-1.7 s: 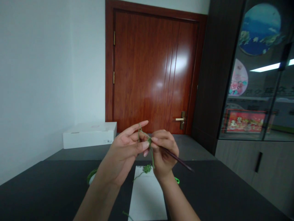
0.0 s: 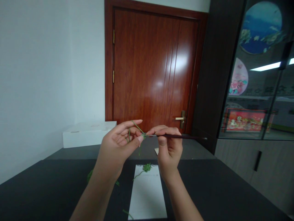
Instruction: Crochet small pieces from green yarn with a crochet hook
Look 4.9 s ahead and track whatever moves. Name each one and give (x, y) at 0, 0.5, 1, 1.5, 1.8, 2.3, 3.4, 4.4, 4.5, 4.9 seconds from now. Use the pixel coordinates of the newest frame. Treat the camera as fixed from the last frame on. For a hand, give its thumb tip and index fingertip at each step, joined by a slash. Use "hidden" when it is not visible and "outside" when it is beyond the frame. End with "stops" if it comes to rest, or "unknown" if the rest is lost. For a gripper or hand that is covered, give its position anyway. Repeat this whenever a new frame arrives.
crochet hook with dark handle: (175, 136) (169, 152) (159, 146) (169, 130) (157, 131) (168, 141) (167, 130) (171, 152) (170, 145) (161, 157)
left hand: (146, 136)/(141, 122) (145, 138)/(142, 122) (146, 134)/(136, 116) (143, 135)/(138, 118) (146, 136)/(142, 121) (148, 142)/(147, 122) (148, 138)/(143, 119) (146, 135)/(139, 118) (146, 134)/(137, 117) (145, 133)/(137, 117)
right hand: (160, 136)/(158, 137) (152, 142)/(147, 143) (148, 139)/(149, 142) (161, 129)/(158, 132) (152, 128)/(153, 133) (155, 140)/(154, 141) (159, 130)/(158, 132) (151, 140)/(149, 141) (153, 138)/(153, 139) (148, 141)/(145, 141)

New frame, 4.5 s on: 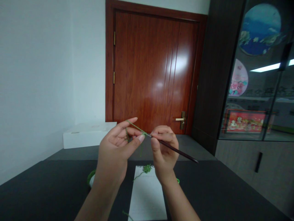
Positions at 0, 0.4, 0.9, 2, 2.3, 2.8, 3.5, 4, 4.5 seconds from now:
crochet hook with dark handle: (169, 146) (160, 158) (156, 131) (160, 132) (168, 132) (173, 133) (163, 137) (173, 135) (156, 131)
left hand: (146, 135)/(136, 118) (145, 135)/(136, 119) (146, 138)/(141, 122) (146, 140)/(144, 128) (147, 140)/(143, 126) (147, 138)/(143, 125) (146, 134)/(136, 119) (146, 137)/(140, 124) (147, 138)/(143, 126)
right hand: (152, 139)/(153, 140) (148, 142)/(145, 142) (156, 128)/(153, 133) (160, 129)/(157, 135) (159, 131)/(157, 134) (164, 132)/(161, 134) (155, 134)/(155, 137) (161, 134)/(157, 135) (153, 127)/(152, 133)

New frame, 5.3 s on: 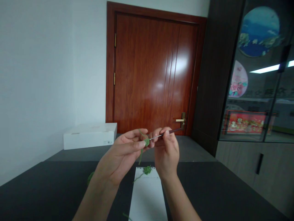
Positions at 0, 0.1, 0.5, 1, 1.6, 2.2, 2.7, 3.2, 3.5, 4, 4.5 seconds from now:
crochet hook with dark handle: (164, 134) (162, 133) (168, 132) (176, 136) (167, 138) (164, 131) (165, 160) (163, 133) (156, 134) (166, 131) (169, 149)
small green crochet piece with working yarn: (147, 142) (147, 141) (147, 139) (147, 139) (148, 135) (147, 138) (148, 137) (145, 139) (145, 136) stops
left hand: (147, 143)/(148, 131) (148, 142)/(148, 131) (150, 140)/(146, 127) (148, 139)/(144, 127) (149, 136)/(141, 122) (149, 138)/(144, 125) (151, 138)/(147, 124) (147, 140)/(148, 131) (147, 137)/(144, 127) stops
right hand: (166, 130)/(163, 136) (163, 129)/(160, 137) (161, 132)/(159, 134) (165, 136)/(163, 136) (156, 135)/(158, 138) (163, 128)/(160, 133) (150, 140)/(150, 142) (164, 130)/(160, 134) (151, 131)/(152, 135) (160, 131)/(160, 133) (153, 141)/(150, 141)

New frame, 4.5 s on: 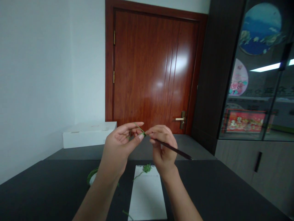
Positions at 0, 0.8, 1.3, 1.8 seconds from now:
crochet hook with dark handle: (168, 146) (172, 136) (163, 132) (170, 131)
left hand: (147, 135)/(143, 125) (146, 134)/(141, 123) (148, 134)/(144, 124) (147, 138)/(149, 125)
right hand: (152, 138)/(149, 139) (160, 134)/(156, 136) (153, 130)/(156, 134) (166, 130)/(163, 132)

